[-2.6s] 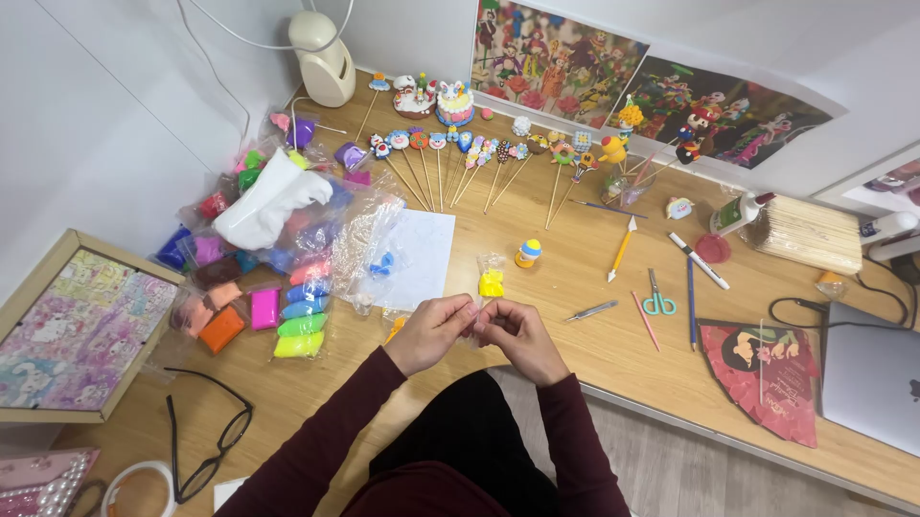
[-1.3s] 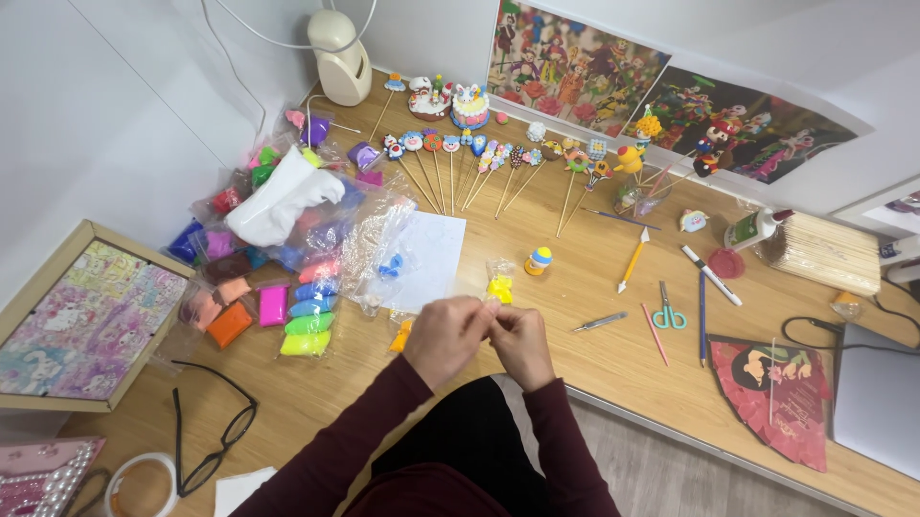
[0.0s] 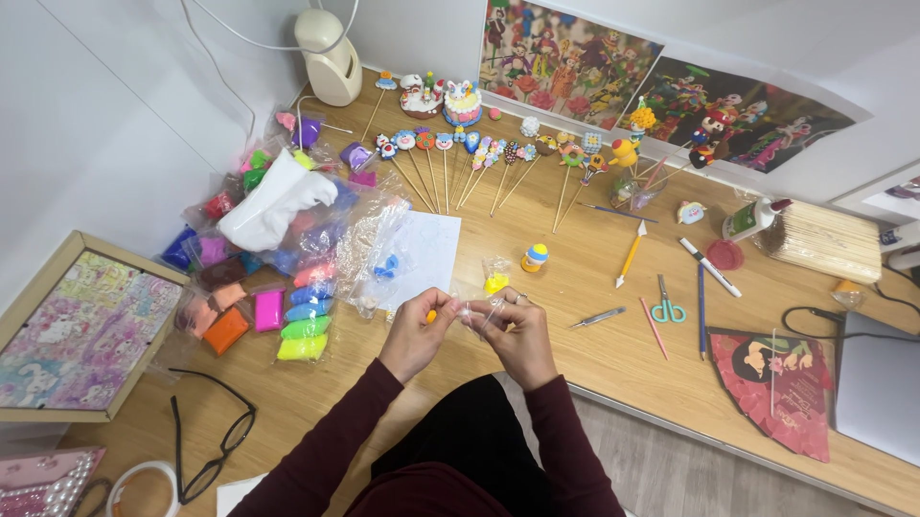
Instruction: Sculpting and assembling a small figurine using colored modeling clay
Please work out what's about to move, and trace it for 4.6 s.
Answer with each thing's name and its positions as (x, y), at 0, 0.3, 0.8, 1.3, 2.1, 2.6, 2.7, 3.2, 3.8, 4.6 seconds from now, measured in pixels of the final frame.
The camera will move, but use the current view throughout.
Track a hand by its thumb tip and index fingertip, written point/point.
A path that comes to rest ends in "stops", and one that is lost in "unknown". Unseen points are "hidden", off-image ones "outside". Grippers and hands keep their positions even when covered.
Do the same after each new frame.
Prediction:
orange clay piece: (431, 316) (427, 310) (421, 301) (416, 294) (466, 297) (507, 300) (518, 296) (504, 292) (516, 262) (510, 253)
small clear bag of white clay: (467, 312) (473, 312) (465, 309) (404, 264) (406, 262) (406, 262) (406, 262) (406, 262) hidden hidden
left hand: (459, 300)/(456, 316) (468, 306)/(467, 329) (464, 309)/(457, 325) (402, 272)/(430, 279) (485, 305)/(488, 297) (508, 281)/(509, 279) (517, 298)/(518, 286) (503, 275)/(507, 273) (509, 249)/(511, 247) (487, 236)/(481, 229)
right hand: (466, 321)/(466, 304) (474, 311)/(472, 308) (474, 316)/(477, 320) (479, 304)/(478, 294) (484, 315)/(480, 309) (508, 313)/(519, 285) (512, 306)/(525, 277) (505, 302)/(508, 278) (529, 267)/(537, 255) (534, 271)/(536, 262)

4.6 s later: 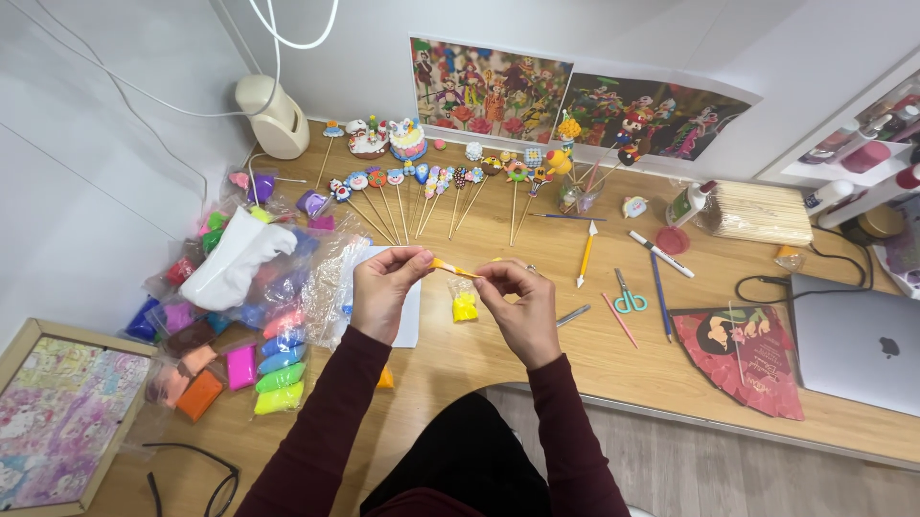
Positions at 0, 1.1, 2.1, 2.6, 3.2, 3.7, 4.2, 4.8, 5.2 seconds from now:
orange clay piece: (453, 269) (475, 276) (470, 271) (480, 267) (472, 272) (472, 275) (456, 274) (465, 263) (471, 271)
left hand: (430, 256)/(425, 251) (475, 277)/(470, 263) (440, 264)/(435, 253) (453, 266)/(451, 252) (453, 268)/(452, 258) (475, 282)/(471, 265) (450, 256)/(459, 252) (439, 258)/(443, 248) (457, 273)/(455, 260)
right hand: (477, 281)/(476, 272) (468, 283)/(472, 263) (490, 280)/(488, 253) (493, 270)/(496, 259) (482, 276)/(487, 264) (468, 284)/(473, 265) (450, 291)/(452, 276) (480, 276)/(491, 253) (478, 277)/(483, 263)

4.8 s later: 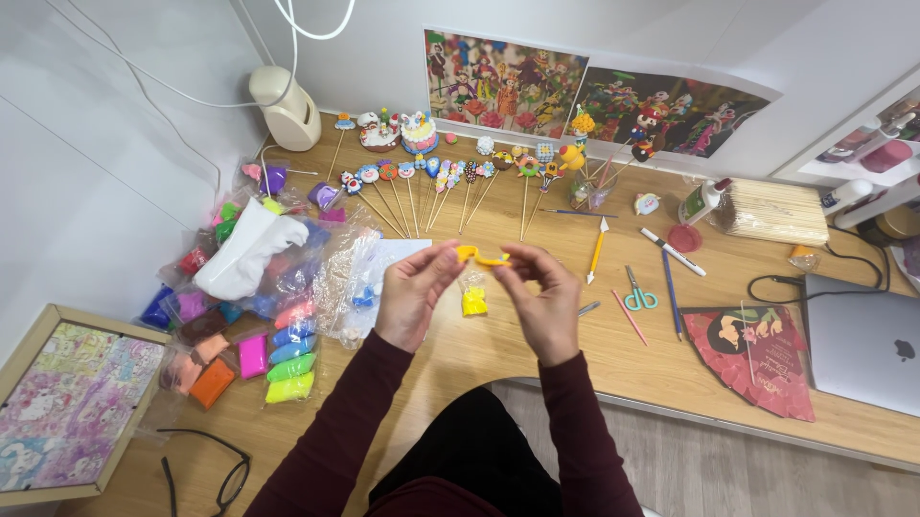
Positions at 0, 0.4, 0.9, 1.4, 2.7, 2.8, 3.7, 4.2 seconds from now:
orange clay piece: (479, 257) (485, 265) (486, 276) hidden (592, 304) (596, 304) (558, 278) (567, 277)
clay figurine with blue and yellow hat: hidden hidden (507, 264) (507, 264) (506, 264) (506, 263) (529, 255) (531, 256)
left hand: (454, 252)/(457, 241) (471, 266)/(468, 253) (480, 276)/(487, 249) (420, 251)/(487, 211) (511, 281)/(494, 254) (510, 277)/(497, 256) (521, 274)/(531, 264) (528, 282)/(533, 263)
right hand: (494, 270)/(505, 247) (492, 270)/(497, 258) (502, 266)/(517, 209) (470, 245)/(491, 205) (590, 307)/(586, 290) (594, 305)/(585, 296) (570, 273)/(559, 269) (575, 280)/(571, 269)

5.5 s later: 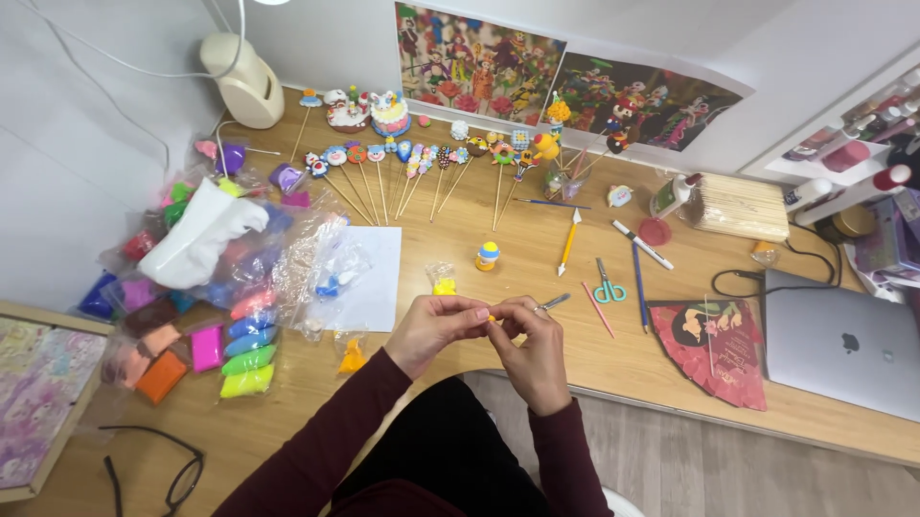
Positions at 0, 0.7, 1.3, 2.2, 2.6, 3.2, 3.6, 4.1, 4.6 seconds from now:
orange clay piece: (492, 317) (463, 330) (391, 338) (470, 306) (503, 292) (523, 292) (533, 306) (484, 294) (484, 320)
left hand: (490, 313)/(491, 307) (456, 331)/(457, 316) (387, 337)/(396, 331) (432, 328)/(435, 322) (485, 297)/(489, 302) (520, 288)/(519, 301) (544, 304)/(536, 316) (494, 290)/(492, 303) (503, 317)/(500, 325)
right hand: (488, 324)/(486, 315) (478, 337)/(478, 329) (467, 356)/(465, 333) (484, 337)/(484, 329) (502, 292)/(503, 287) (604, 334)/(609, 316) (537, 313)/(545, 296) (493, 297)/(491, 293) (506, 321)/(507, 318)

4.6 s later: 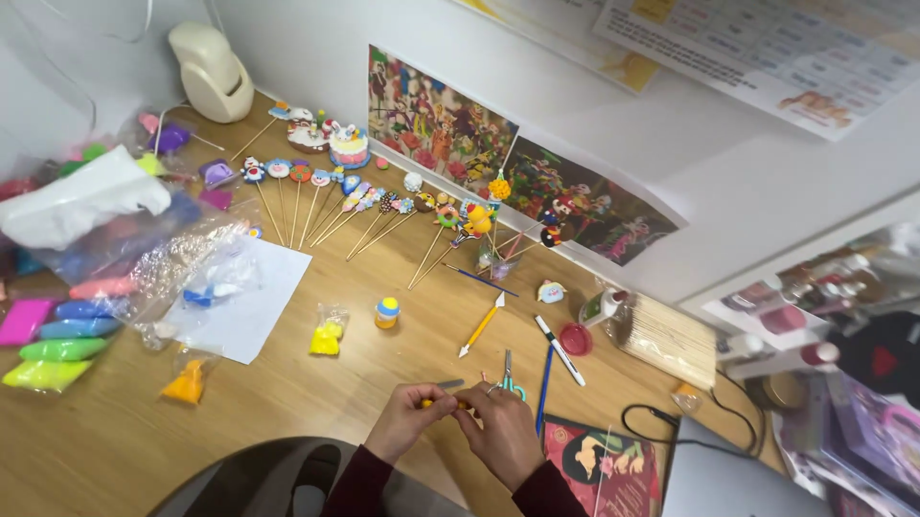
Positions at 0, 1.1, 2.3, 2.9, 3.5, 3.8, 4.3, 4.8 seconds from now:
orange clay piece: (430, 404) (477, 419) hidden (438, 420) (470, 387) (470, 390) (469, 395) (459, 430)
metal tweezers: (450, 383) hidden (492, 418) (533, 339) (551, 343) (561, 346) stops
left hand: (455, 400)/(452, 410) (507, 418)/(502, 421) (475, 376)/(485, 382) (467, 414)/(466, 404) (466, 389)/(476, 377) (492, 409)/(496, 403) (466, 392)/(471, 390) (493, 422)/(494, 426)
right hand: (453, 407)/(455, 403) (506, 425)/(503, 412) (470, 408)/(469, 396) (542, 352)/(545, 348) (507, 354)/(506, 351) (490, 423)/(483, 411) (683, 446)/(741, 425) (489, 439)/(484, 434)

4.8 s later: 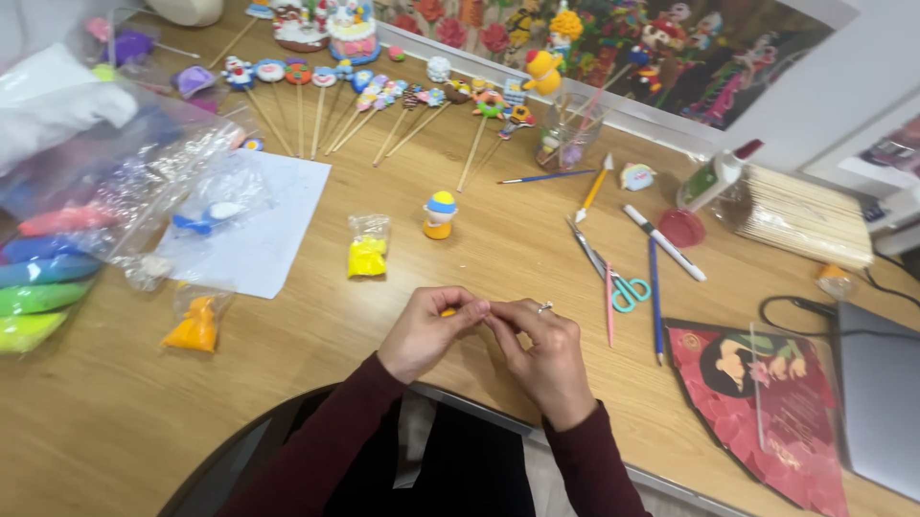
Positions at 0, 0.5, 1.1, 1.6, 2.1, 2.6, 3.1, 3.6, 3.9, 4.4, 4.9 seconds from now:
orange clay piece: (448, 312) (457, 267) (412, 268) (442, 292) (466, 289) (489, 280) (482, 270) (484, 274) (482, 271) (479, 288) (479, 276)
left hand: (494, 305)/(494, 312) (458, 261)/(458, 261) (417, 255)/(433, 250) (440, 252)/(471, 252) (479, 287)/(487, 260) (468, 281)/(467, 270) (481, 269)/(482, 263) (483, 279)/(479, 265) (458, 261)/(452, 250) (474, 290)/(474, 276) (481, 284)/(485, 268)
right hand: (487, 317)/(483, 309) (569, 279)/(570, 271) (459, 261)/(458, 259) (444, 280)/(436, 270) (470, 297)/(471, 285) (498, 279)/(500, 278) (477, 273)/(476, 254) (478, 283)/(495, 246) (496, 279)/(499, 268) (482, 296)/(486, 288) (491, 287)/(491, 273)

